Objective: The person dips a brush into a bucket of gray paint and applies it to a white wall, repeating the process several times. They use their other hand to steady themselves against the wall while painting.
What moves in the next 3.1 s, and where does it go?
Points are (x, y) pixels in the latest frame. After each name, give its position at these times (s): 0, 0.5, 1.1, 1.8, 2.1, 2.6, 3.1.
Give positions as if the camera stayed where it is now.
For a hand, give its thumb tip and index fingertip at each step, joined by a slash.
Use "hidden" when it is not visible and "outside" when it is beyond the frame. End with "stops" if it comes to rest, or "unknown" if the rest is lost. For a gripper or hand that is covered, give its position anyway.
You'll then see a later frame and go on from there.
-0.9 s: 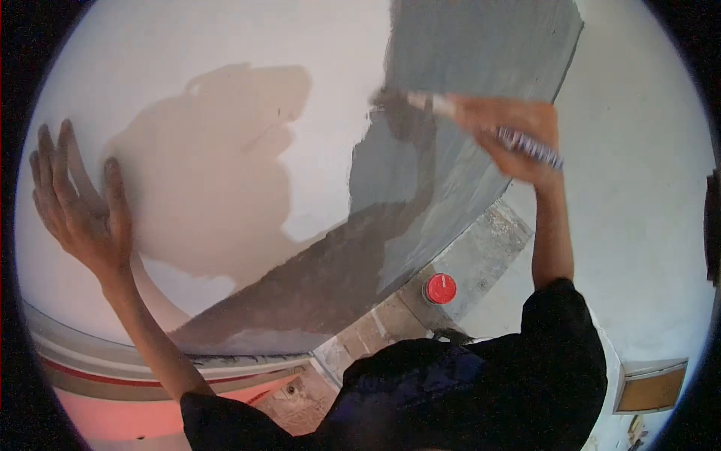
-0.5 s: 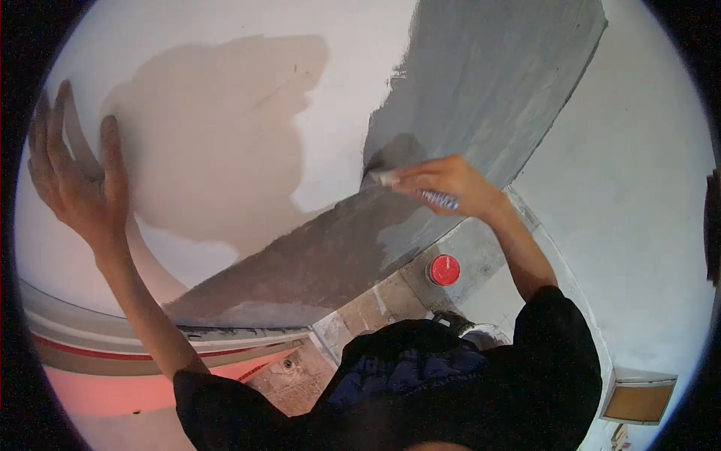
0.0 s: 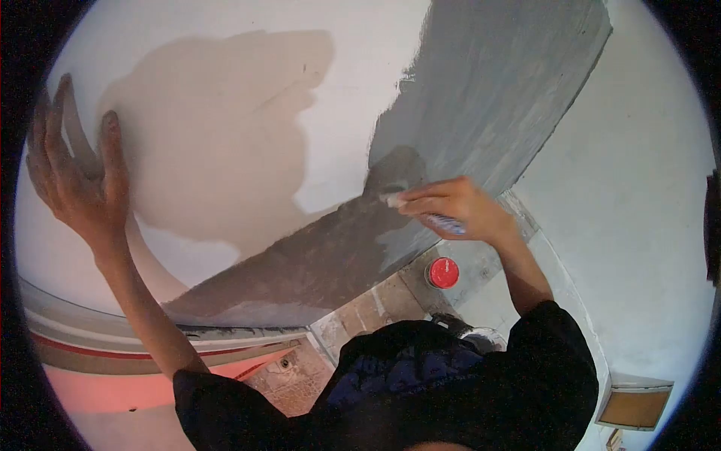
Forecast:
paintbrush with blue-and-white patterned handle: (420, 211) (485, 112) (473, 123) (435, 154) (494, 68) (452, 136) (466, 158)
left hand: (99, 110)/(73, 82) (94, 115)/(71, 84) (98, 114)/(71, 76) (103, 108)/(68, 70) (104, 107)/(71, 67) unknown
right hand: (424, 223)/(404, 208) (483, 130)/(469, 111) (470, 139)/(456, 124) (437, 163)/(420, 154) (490, 78)/(472, 53) (459, 148)/(447, 140) (472, 173)/(458, 164)

